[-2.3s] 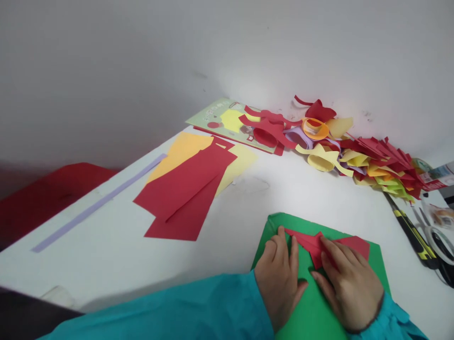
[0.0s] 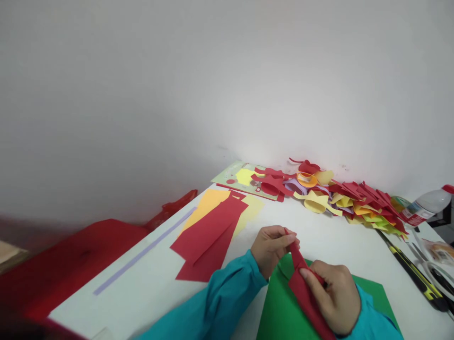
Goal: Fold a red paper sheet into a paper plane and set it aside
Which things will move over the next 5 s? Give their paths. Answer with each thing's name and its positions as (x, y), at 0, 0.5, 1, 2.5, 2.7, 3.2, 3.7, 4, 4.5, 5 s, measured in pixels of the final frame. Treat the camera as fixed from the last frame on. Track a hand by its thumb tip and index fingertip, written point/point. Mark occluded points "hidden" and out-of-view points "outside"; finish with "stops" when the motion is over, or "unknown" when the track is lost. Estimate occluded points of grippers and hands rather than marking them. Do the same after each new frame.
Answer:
red paper plane: (301, 276) (299, 276) (305, 277) (303, 274) (299, 267) (302, 258) (329, 261) (348, 286) (338, 289) (341, 288)
left hand: (299, 237)/(294, 238) (292, 230)/(289, 241) (307, 260)/(301, 261) (302, 251)/(298, 248) (297, 243)/(293, 239) (296, 235)/(291, 230) (327, 265)/(328, 255) (305, 275)/(327, 283) (332, 311)/(328, 306) (349, 320)/(349, 307)
right hand: (304, 270)/(313, 292) (301, 273)/(313, 297) (298, 277)/(316, 290) (308, 290)/(324, 285) (312, 288)/(331, 283) (327, 275)/(339, 276) (362, 271)/(359, 272) (387, 316)/(378, 310) (372, 326)/(363, 320) outside/(377, 332)

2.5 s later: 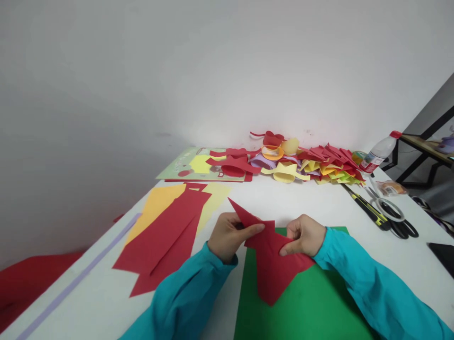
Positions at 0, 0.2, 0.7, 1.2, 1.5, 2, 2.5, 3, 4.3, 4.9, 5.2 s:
red paper plane: (270, 246) (266, 240) (268, 232) (293, 227) (313, 242) (308, 244) (311, 242) (308, 245) stops
left hand: (265, 226)/(262, 223) (258, 220)/(255, 217) (256, 213)/(254, 208) (289, 232)/(290, 222) (273, 246)/(293, 246) (304, 263)/(302, 260) (319, 265)/(319, 254) (337, 302)/(338, 269) (331, 303)/(338, 271) (335, 307)/(336, 268) (337, 304)/(336, 267)
right hand: (277, 257)/(293, 247) (283, 253)/(299, 243) (293, 239)/(306, 235) (323, 225)/(322, 226) (345, 253)/(338, 251) (336, 263)/(329, 260) (343, 276)/(340, 265) (345, 274)/(338, 270) (344, 261)/(342, 252) (346, 260)/(344, 247) (344, 258)/(349, 243)

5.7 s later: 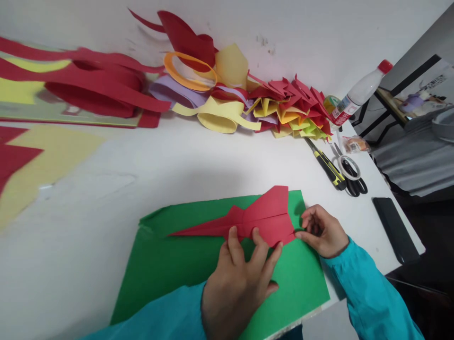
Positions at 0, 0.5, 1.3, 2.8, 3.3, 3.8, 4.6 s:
left hand: (278, 284)/(282, 244) (279, 283)/(282, 244) (279, 284)/(283, 242) (281, 285)/(286, 242) (280, 286)/(284, 244) (279, 286)/(284, 243) (265, 262)/(272, 241)
right hand: (294, 235)/(302, 219) (299, 228)/(302, 221) (292, 234)/(295, 230) (288, 251)/(290, 259) (305, 236)/(303, 239) (294, 236)/(297, 232) (288, 237)/(296, 227)

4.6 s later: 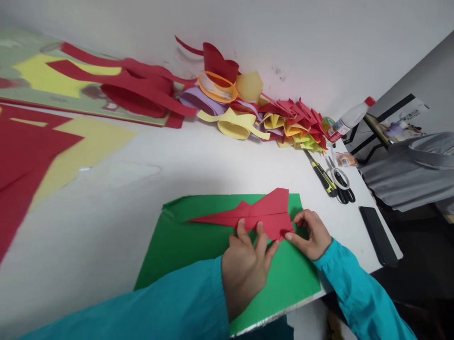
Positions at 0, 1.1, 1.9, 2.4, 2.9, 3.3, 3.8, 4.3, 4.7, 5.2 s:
red paper plane: (254, 216) (254, 216) (249, 219) (238, 219) (249, 220) (252, 218) (250, 219) (251, 218) stops
right hand: (287, 233)/(294, 224) (283, 231)/(292, 221) (283, 228)/(283, 213) (234, 232)/(234, 202) (253, 237)/(243, 235) (253, 233)/(244, 229) (247, 230)/(250, 228) (257, 228)/(251, 228) (264, 217)/(256, 222) (260, 221)/(252, 218)

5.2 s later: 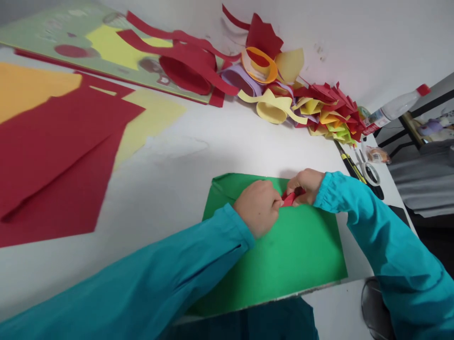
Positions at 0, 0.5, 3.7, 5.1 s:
left hand: (279, 202)/(275, 215) (278, 204)/(278, 205) (295, 232)/(290, 207) (266, 199)/(266, 203)

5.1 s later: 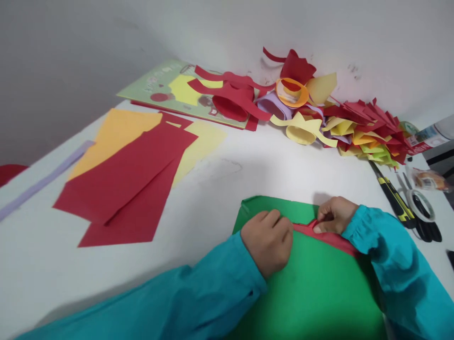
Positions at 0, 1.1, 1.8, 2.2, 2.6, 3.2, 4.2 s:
red paper plane: (312, 231) (311, 237) (289, 253) (292, 254) (291, 259) (291, 259) (296, 250)
left hand: (291, 228)/(291, 230) (296, 229)/(290, 225) (314, 217)/(313, 213) (319, 225)/(312, 240) (323, 234)/(311, 248) (322, 233)/(313, 253) (307, 205)/(304, 201)
right hand: (315, 231)/(319, 229) (319, 240)/(314, 233) (294, 229)/(293, 232) (322, 207)/(314, 205) (325, 207)/(316, 204) (320, 206)/(314, 209) (290, 233)/(296, 225)

